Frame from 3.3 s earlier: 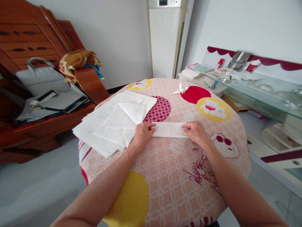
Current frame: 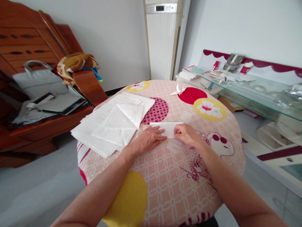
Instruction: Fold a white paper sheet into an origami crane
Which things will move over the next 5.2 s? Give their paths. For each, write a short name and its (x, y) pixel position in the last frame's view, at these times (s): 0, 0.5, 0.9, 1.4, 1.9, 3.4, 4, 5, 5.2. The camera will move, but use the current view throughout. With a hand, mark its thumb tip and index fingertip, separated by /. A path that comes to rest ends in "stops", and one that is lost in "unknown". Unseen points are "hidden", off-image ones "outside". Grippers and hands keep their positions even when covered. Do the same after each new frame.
folded white paper sheet: (168, 129) (165, 130) (167, 130) (166, 130) (169, 124) (162, 134) (160, 136) stops
left hand: (161, 140)/(166, 139) (149, 139)/(147, 142) (154, 133)/(154, 119) (153, 132)/(150, 115) (152, 128)/(148, 112) (152, 126)/(150, 123) (156, 128)/(156, 128) (160, 129)/(161, 129) (162, 129)/(162, 130)
right hand: (177, 135)/(176, 136) (177, 136)/(176, 136) (185, 125)/(185, 121) (180, 128)/(180, 127) (185, 121)/(186, 120) (173, 128)/(170, 127) (169, 130)/(165, 130) (167, 131)/(163, 132) (166, 131)/(164, 132)

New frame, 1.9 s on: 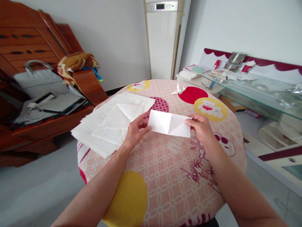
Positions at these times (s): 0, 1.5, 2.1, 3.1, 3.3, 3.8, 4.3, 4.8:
folded white paper sheet: (169, 124) (162, 134) (160, 136) (159, 138) (159, 138) (159, 140) (161, 144) (163, 144)
left hand: (152, 128)/(148, 112) (152, 126)/(150, 123) (156, 128)/(156, 128) (160, 129)/(161, 129) (162, 130)/(162, 130) (162, 132)/(163, 131) (163, 131)/(162, 132) (162, 134)/(163, 134)
right hand: (185, 121)/(186, 119) (174, 128)/(170, 127) (169, 130)/(165, 130) (167, 131)/(163, 132) (166, 132)/(164, 132) (166, 132)/(165, 135) (167, 133)/(165, 135) (168, 134)/(166, 136)

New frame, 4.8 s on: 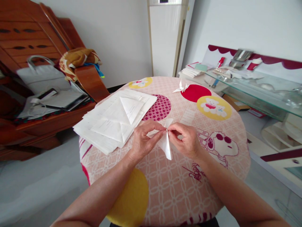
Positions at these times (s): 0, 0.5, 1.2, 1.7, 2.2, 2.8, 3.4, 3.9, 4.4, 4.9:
folded white paper sheet: (165, 141) (166, 141) (165, 138) (166, 144) (167, 147) (168, 143) (170, 143) stops
left hand: (165, 132)/(165, 131) (165, 132)/(164, 132) (163, 135)/(164, 134) (164, 135)/(165, 134) (165, 131)/(166, 133) (166, 132)/(167, 127) (168, 139)/(172, 140) (168, 148)/(174, 146) (167, 157)/(175, 151) (168, 154)/(174, 149)
right hand: (170, 132)/(169, 134) (170, 133)/(168, 135) (170, 133)/(167, 136) (170, 133)/(168, 136) (170, 132)/(169, 133) (171, 134)/(171, 134) (173, 136)/(172, 132) stops

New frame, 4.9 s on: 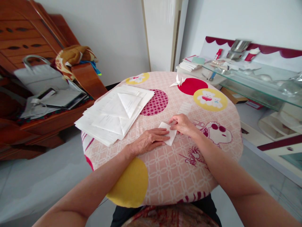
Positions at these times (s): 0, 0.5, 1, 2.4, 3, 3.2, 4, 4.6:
left hand: (165, 144)/(171, 139) (167, 144)/(173, 140) (167, 143)/(173, 141) (166, 149)/(175, 148) (164, 150)/(176, 150) (164, 150)/(175, 151) (162, 127)/(163, 121) (162, 124)/(161, 116)
right hand: (171, 128)/(168, 124) (173, 128)/(170, 125) (174, 128)/(171, 127) (168, 129)/(166, 133) (169, 134)/(166, 135) (167, 133)/(163, 131) (168, 127)/(164, 124) (171, 124)/(176, 127)

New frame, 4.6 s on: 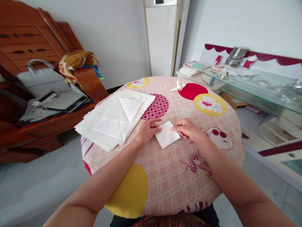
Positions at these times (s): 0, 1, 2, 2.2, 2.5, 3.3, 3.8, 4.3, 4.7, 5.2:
left hand: (163, 129)/(162, 121) (163, 132)/(166, 136) (164, 140)/(165, 142) (164, 139)/(164, 142) (163, 136)/(163, 139) (163, 135)/(161, 137) (162, 134)/(160, 137) (163, 134)/(160, 137) (163, 134)/(160, 136) (153, 140)/(155, 136)
right hand: (172, 129)/(177, 132) (172, 135)/(168, 139) (171, 139)/(172, 143) (171, 138)/(171, 142) (171, 136)/(172, 140) (170, 137)/(172, 140) (170, 136)/(173, 141) (170, 135)/(172, 137) stops

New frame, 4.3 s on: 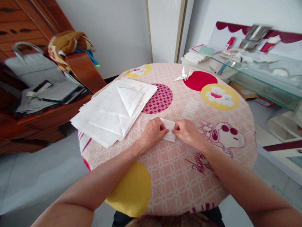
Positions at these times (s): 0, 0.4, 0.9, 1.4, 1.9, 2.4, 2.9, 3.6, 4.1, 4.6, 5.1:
left hand: (166, 129)/(163, 132) (166, 129)/(163, 132) (155, 135)/(158, 132) (155, 133)/(162, 135) (157, 134)/(159, 134) (156, 134)/(159, 134) (157, 135)/(165, 136) (159, 138)/(171, 134) (158, 137)/(171, 134) (153, 136)/(162, 138) (149, 122)/(156, 123)
right hand: (174, 131)/(175, 132) (174, 128)/(175, 130) (174, 129)/(175, 131) (174, 129)/(175, 131) (174, 129)/(175, 131) (174, 129)/(175, 131) (173, 129)/(174, 131) (173, 130)/(175, 132) (178, 132)/(175, 131) (173, 130)/(170, 131) (171, 132)/(169, 131)

